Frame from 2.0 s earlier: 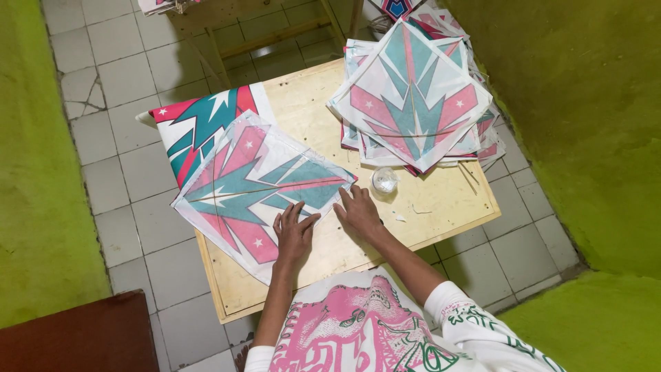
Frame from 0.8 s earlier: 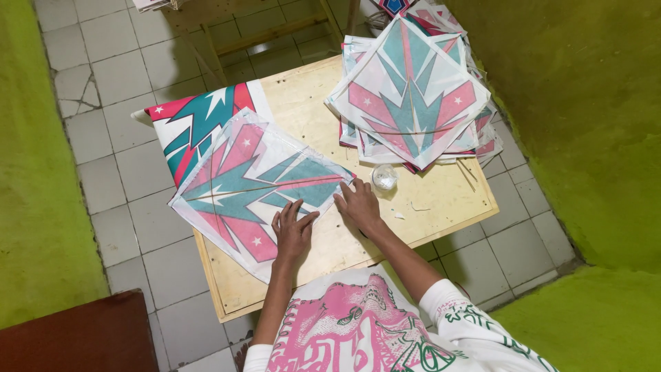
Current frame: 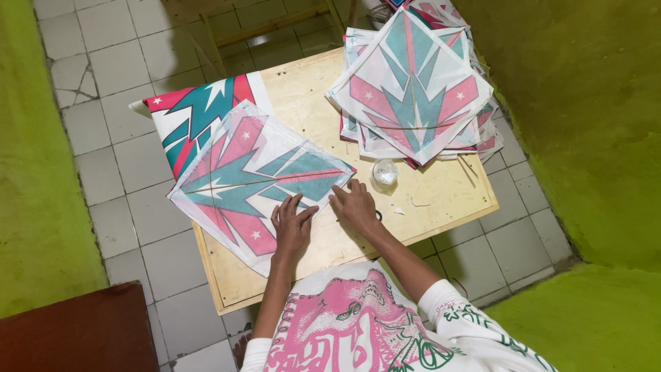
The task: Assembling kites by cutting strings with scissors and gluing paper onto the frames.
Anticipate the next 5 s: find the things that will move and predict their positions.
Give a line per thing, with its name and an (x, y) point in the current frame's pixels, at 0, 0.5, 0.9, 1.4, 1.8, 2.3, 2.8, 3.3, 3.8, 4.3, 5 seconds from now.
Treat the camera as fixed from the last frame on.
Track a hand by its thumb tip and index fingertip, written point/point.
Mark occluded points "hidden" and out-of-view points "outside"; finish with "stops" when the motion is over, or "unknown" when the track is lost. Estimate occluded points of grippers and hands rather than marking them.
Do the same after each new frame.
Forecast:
left hand: (310, 216)/(319, 209) (310, 216)/(319, 209) (310, 216)/(320, 209) (310, 218)/(319, 210) (310, 217)/(320, 209) (311, 217)/(318, 208) (294, 192)/(291, 185) (286, 177)/(281, 177) (286, 179)/(281, 179) (323, 199)/(320, 194) (324, 202)/(323, 200)
right hand: (332, 196)/(336, 188) (334, 193)/(341, 182) (336, 189)/(346, 177) (333, 194)/(340, 180) (328, 205)/(330, 196) (336, 203)/(335, 189) (378, 183)/(387, 178) (379, 183)/(385, 181) (376, 179)/(384, 169) (327, 193)/(332, 176) (326, 191)/(331, 177)

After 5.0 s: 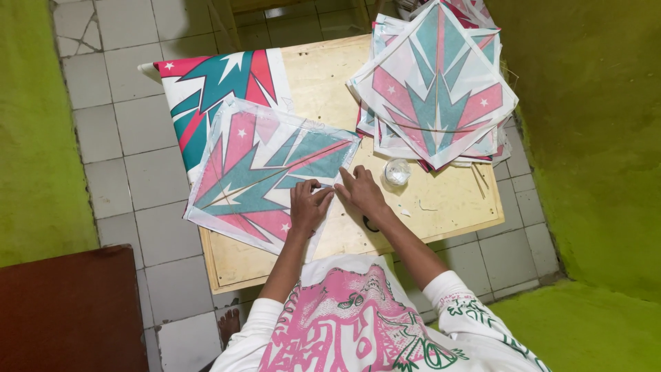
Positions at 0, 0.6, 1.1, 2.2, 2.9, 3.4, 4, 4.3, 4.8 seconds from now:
right hand: (335, 184)/(342, 170) (335, 178)/(342, 164) (335, 183)/(342, 170) (340, 170)/(347, 159) (334, 180)/(344, 166) (332, 191)/(338, 177) (332, 195)/(336, 183) (335, 193)/(338, 178) (334, 198)/(335, 183)

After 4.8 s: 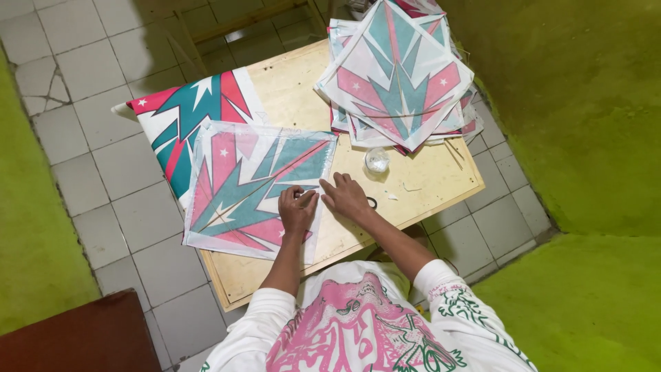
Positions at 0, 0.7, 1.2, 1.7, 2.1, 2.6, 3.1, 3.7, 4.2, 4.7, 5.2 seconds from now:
left hand: (317, 195)/(313, 194) (317, 195)/(314, 194) (316, 195)/(314, 194) (314, 190)/(314, 192) (312, 228)/(309, 217) (299, 264)/(294, 258) (323, 242)/(314, 216) (328, 241)/(320, 219) (314, 233)/(317, 218) (314, 227)/(317, 218) (315, 223)/(317, 216)
right hand: (321, 195)/(321, 181) (320, 185)/(323, 173) (325, 156)/(329, 147) (373, 172)/(383, 163) (371, 172)/(377, 167) (373, 172)/(380, 163) (324, 201)/(324, 183) (323, 203)/(320, 192) (324, 199)/(321, 187) stops

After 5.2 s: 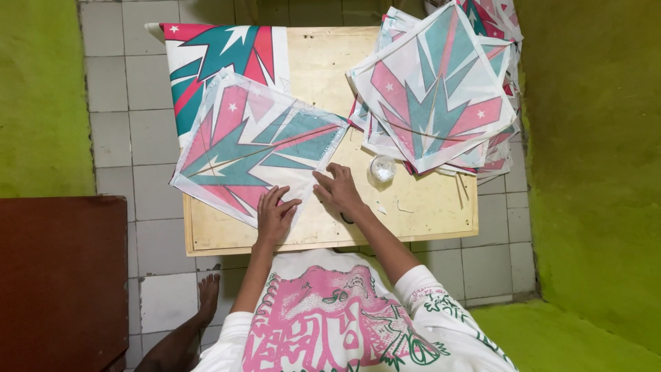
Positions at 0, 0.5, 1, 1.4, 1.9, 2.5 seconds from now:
right hand: (315, 185)/(314, 173) (319, 175)/(320, 162) (318, 181)/(318, 167) (309, 195)/(309, 182) (308, 197)/(309, 184) (377, 177)/(391, 172)

